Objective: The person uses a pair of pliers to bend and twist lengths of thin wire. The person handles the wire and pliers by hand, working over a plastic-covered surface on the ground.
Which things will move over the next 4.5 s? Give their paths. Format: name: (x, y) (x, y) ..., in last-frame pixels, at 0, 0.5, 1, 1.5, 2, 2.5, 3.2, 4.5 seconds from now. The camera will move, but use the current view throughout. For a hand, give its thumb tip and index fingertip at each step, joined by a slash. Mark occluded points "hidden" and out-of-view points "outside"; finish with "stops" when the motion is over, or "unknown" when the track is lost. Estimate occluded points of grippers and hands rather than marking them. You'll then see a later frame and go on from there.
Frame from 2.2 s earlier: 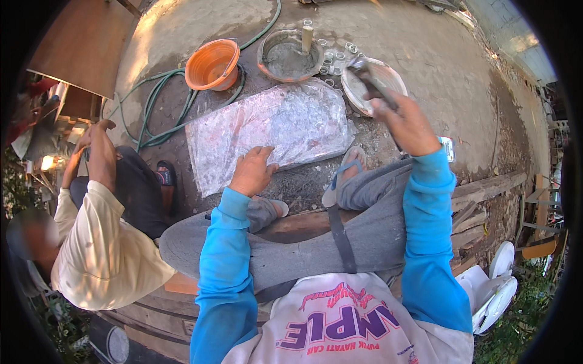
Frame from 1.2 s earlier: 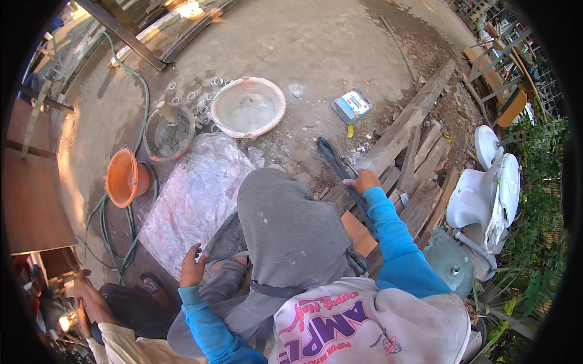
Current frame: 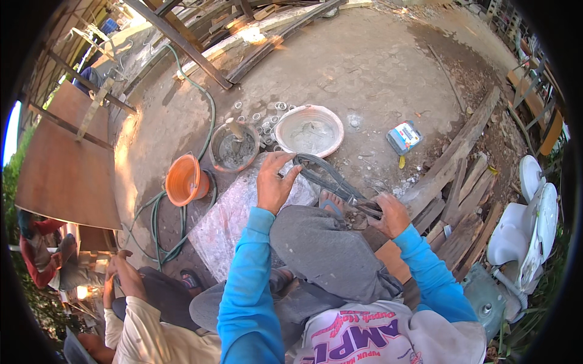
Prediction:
steel pincer pliers: (366, 207) (365, 206) (369, 207) (371, 210) (369, 208) (373, 195) (380, 184) (406, 155)
bundle of dark wire: (341, 185) (340, 187) (340, 193) (339, 197) (340, 198) (346, 188) (353, 182) (413, 210)
length of thin wire: hidden hidden hidden hidden hidden (303, 182) (310, 190) (163, 233)
left hand: (299, 168)/(295, 155) (296, 166)/(295, 158) (291, 181)/(293, 176) (292, 192)/(292, 181) (298, 187)/(299, 182) (302, 188)/(291, 183) (304, 202)/(304, 197) (157, 248)/(156, 239)
right hand: (372, 215)/(375, 203) (372, 215)/(373, 201) (375, 216)/(376, 201) (377, 219)/(377, 203) (376, 217)/(377, 203) (378, 204)/(381, 189) (387, 185)/(384, 168) (402, 164)/(408, 165)

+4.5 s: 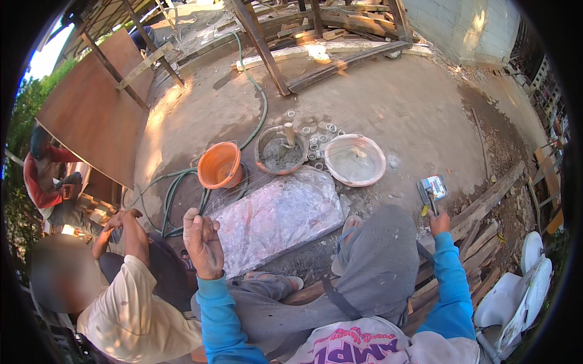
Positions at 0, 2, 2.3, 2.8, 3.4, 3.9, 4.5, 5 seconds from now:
steel pincer pliers: (433, 204) (340, 178) (347, 179) (306, 229) (300, 245) (296, 250) (302, 228) (297, 228)
length of thin wire: (206, 206) (315, 195) (326, 188) (262, 211) (238, 242) (230, 247) (231, 224) (246, 227)
left hand: (195, 218)/(196, 210) (285, 233)/(286, 228) (306, 235)/(307, 233) (215, 202)/(217, 183) (183, 231)/(196, 224) (182, 232)/(175, 221) (183, 228)/(182, 217) (217, 222)/(210, 212)
right hand: (427, 211)/(432, 212) (313, 187)/(311, 187) (320, 190)/(320, 189) (300, 240)/(305, 235) (296, 258)/(297, 253) (292, 262)/(293, 257) (294, 243)/(296, 239) (290, 241)/(294, 239)

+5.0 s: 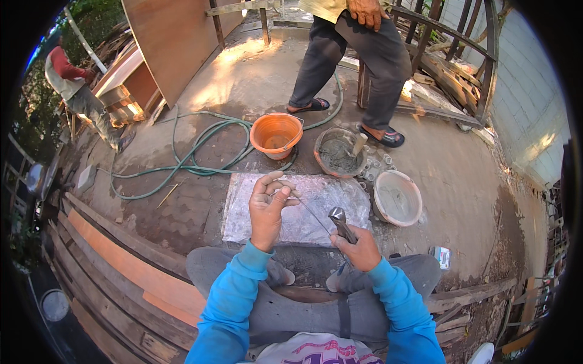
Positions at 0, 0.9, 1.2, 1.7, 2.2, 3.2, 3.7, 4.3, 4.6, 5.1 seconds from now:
steel pincer pliers: (344, 230) (349, 221) (353, 222) (353, 222) (357, 217) (367, 226) (363, 219) (377, 212) (374, 217) (353, 224)
length of thin wire: (304, 206) (317, 211) (319, 211) (333, 222) (338, 230) (346, 249) (343, 235) (357, 240) (327, 209) (284, 191)
left hand: (286, 187)/(279, 173) (302, 198)/(290, 179) (303, 204)/(301, 192) (324, 231)/(334, 220) (338, 231)/(341, 225) (346, 242)/(351, 243) (345, 235)/(352, 236) (355, 251)/(359, 252) (332, 226)/(336, 227) (287, 194)/(291, 192)
right hand: (333, 239)/(335, 239) (338, 232)/(338, 230) (343, 229)/(344, 227) (346, 227)/(348, 225) (346, 222)/(344, 221) (352, 242)/(348, 235) (347, 231)/(348, 226) (360, 217)/(360, 215) (371, 209)/(356, 220) (349, 232)/(339, 226)

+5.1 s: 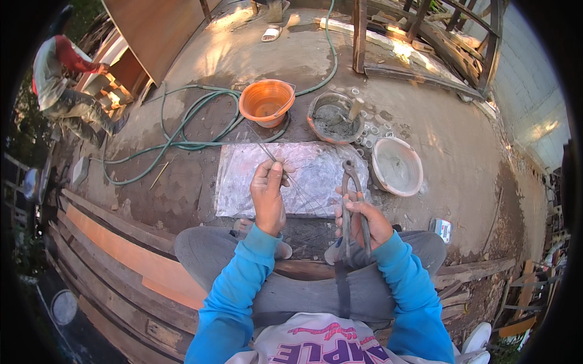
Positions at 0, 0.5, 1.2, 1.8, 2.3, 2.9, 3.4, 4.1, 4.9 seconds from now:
steel pincer pliers: (353, 196) (315, 211) (311, 217) (307, 214) (307, 208) (304, 217) (309, 215) (312, 218) (313, 205)
length of thin wire: (275, 161) (269, 158) (270, 157) (275, 170) (281, 176) (288, 182) (274, 159) (284, 172) (219, 153)
left hand: (279, 164)/(283, 161) (275, 163)/(279, 160) (278, 166)/(283, 164) (274, 168)/(279, 164) (276, 174)/(281, 172) (286, 176)/(289, 173) (280, 169)/(284, 166) (285, 173)/(289, 170) (229, 159)/(232, 152)
right hand: (348, 205)/(337, 197) (319, 236)/(312, 224) (321, 241)/(307, 227) (318, 237)/(304, 237) (315, 226)/(327, 217) (304, 244)/(306, 235) (309, 242)/(312, 223) (305, 244)/(309, 240) (310, 227)/(313, 221)

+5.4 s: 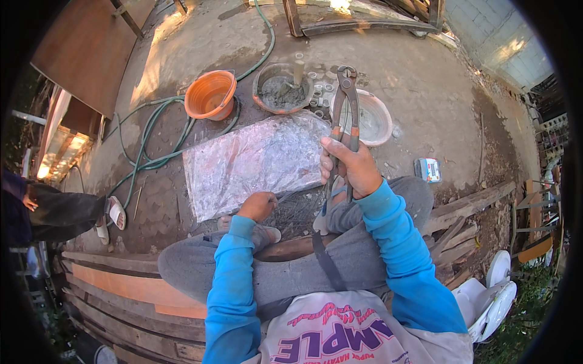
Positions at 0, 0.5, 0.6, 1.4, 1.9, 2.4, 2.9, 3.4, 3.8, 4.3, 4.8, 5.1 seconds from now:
steel pincer pliers: (344, 114) (326, 133) (329, 128) (411, 127) (316, 168) (313, 177) (309, 182) (314, 170) (318, 161) (334, 139) (292, 176) (301, 171)
length of thin wire: (276, 198) (306, 186) (306, 180) (287, 166) (279, 177) (280, 179) (277, 177) (283, 179) (299, 178) (292, 171) (272, 180) (283, 171)
left hand: (274, 205)/(274, 204) (311, 189)/(313, 183) (310, 188)/(310, 180) (278, 171)/(283, 166) (277, 181)/(280, 177) (285, 181)/(283, 180) (277, 176)/(277, 177) (283, 183)/(281, 179) (289, 180)/(290, 177) (274, 174)/(273, 173) (284, 179)/(284, 176) (284, 173)/(289, 173)
right hand: (326, 140)/(326, 145) (319, 146)/(308, 154) (321, 142)/(307, 146) (390, 131)/(391, 116) (336, 169)/(322, 150) (330, 184)/(326, 177) (314, 188)/(318, 181) (311, 189)/(311, 191) (312, 182)/(308, 182) (327, 161)/(325, 153) (306, 184)/(304, 174) (302, 180)/(304, 172)

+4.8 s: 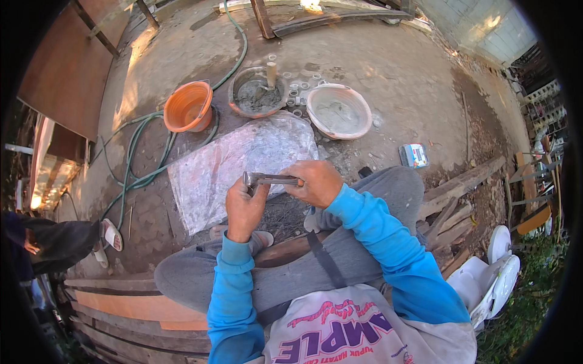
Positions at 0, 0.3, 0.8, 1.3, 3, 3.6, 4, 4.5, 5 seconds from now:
steel pincer pliers: (273, 179) (281, 173) (282, 163) (284, 171) (295, 170) (266, 200) (265, 200) (265, 203) (259, 206)
length of thin wire: (254, 186) (263, 176) (269, 182) (282, 190) (216, 167) (207, 174) (206, 174) (203, 174) (190, 178)
left hand: (265, 183)/(265, 180) (264, 178)/(269, 176) (258, 181)/(277, 173) (271, 179)/(297, 191) (220, 176)/(228, 171) (214, 179)/(222, 174) (215, 179)/(220, 174) (210, 180)/(217, 174) (199, 181)/(203, 175)
right hand: (288, 186)/(284, 176) (283, 182)/(284, 174) (275, 181)/(275, 178) (286, 190)/(285, 181) (286, 166)/(280, 180) (268, 208)/(268, 201) (266, 211)/(268, 200) (262, 215)/(265, 206) (264, 222)/(257, 202)

